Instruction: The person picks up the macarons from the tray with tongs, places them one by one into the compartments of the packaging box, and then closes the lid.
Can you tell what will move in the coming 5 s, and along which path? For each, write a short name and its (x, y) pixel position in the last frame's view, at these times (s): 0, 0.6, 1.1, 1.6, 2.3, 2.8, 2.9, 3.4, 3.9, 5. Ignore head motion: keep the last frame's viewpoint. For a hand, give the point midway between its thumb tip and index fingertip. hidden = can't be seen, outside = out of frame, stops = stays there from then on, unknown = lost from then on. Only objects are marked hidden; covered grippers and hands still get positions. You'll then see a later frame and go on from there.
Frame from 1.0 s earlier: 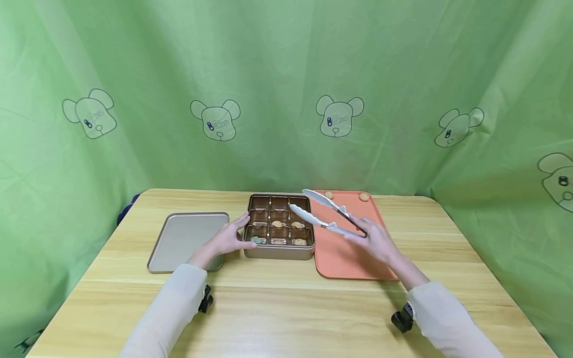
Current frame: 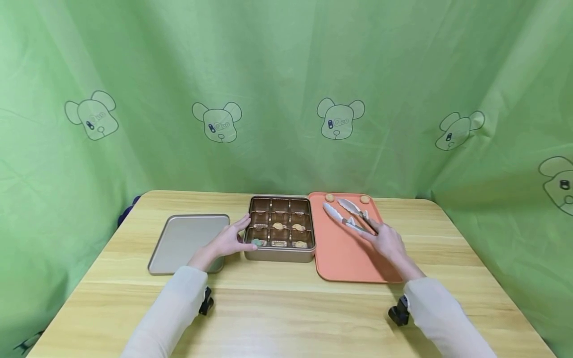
white and steel tongs: (357, 218) (353, 214) (350, 213) (353, 215) (353, 217) (337, 216) (332, 218) (307, 223) (310, 221) (369, 215)
tan macaron: (329, 198) (329, 198) (328, 198) (327, 198) (321, 195) (298, 196) (293, 197) (267, 208) (259, 226) (259, 226)
right hand: (377, 223) (371, 218) (370, 219) (373, 221) (375, 224) (361, 223) (356, 223) (332, 227) (335, 224) (390, 221)

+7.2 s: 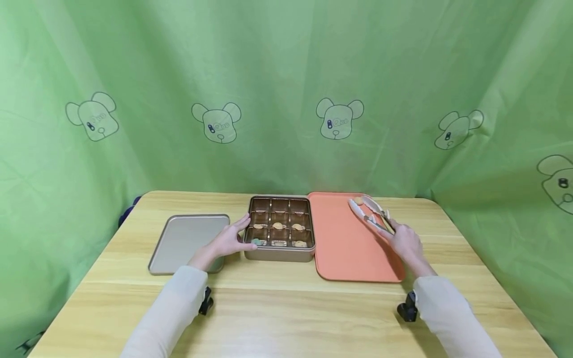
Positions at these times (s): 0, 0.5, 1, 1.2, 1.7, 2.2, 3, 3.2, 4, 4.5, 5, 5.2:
white and steel tongs: (377, 217) (376, 218) (352, 217) (346, 217) (344, 216) (355, 216) (378, 217) (387, 218) (409, 226) (418, 233) (422, 237) (422, 237)
tan macaron: (358, 201) (353, 200) (316, 196) (309, 197) (299, 213) stops
right hand: (396, 223) (396, 224) (376, 225) (370, 224) (368, 222) (377, 222) (400, 229) (407, 231) (432, 235) (440, 243) (444, 247) (444, 249)

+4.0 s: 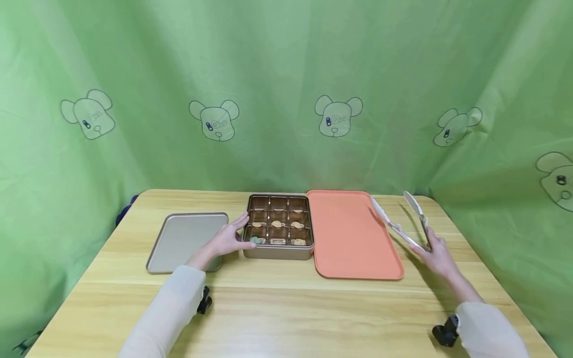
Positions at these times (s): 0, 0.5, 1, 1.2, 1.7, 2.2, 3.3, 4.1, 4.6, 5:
white and steel tongs: (408, 224) (417, 231) (420, 235) stops
left hand: (267, 229) (267, 229) (267, 229) (267, 229) (267, 229) (264, 228) (204, 237) (181, 247) (177, 250) (179, 253)
right hand: (431, 233) (439, 241) (442, 245) (443, 246) (439, 245) (417, 236) (343, 238) (292, 241) (251, 249) (238, 250)

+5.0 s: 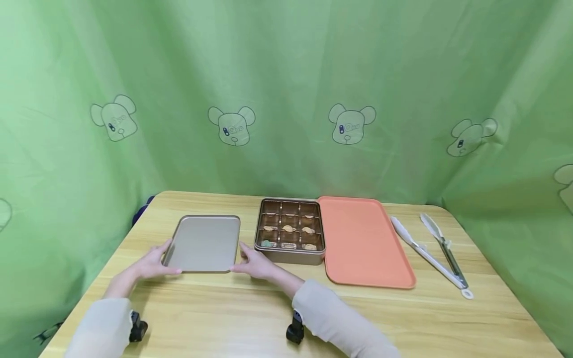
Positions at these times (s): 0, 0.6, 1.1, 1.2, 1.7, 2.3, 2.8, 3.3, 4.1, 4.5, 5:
square metal box lid: (203, 243) (203, 245) (203, 250) (202, 249) (203, 248) (205, 229) (240, 208) (277, 209) (297, 215) (299, 213) (296, 208)
left hand: (192, 253) (189, 255) (189, 259) (187, 259) (183, 260) (182, 243) (213, 218) (248, 205) (268, 207) stops
right hand: (250, 252) (253, 250) (249, 257) (250, 257) (254, 256) (259, 241) (294, 224) (334, 224) (355, 203) (356, 203) (349, 212)

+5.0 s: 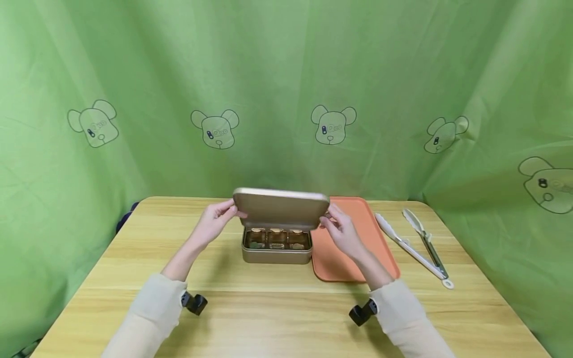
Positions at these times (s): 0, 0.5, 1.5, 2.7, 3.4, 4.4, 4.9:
square metal box lid: (281, 208) (279, 213) (274, 211) (278, 218) (277, 220) stops
left hand: (256, 204) (253, 202) (258, 218) (257, 218) (259, 220) stops
right hand: (332, 210) (330, 212) (329, 213) (323, 219) (323, 224) stops

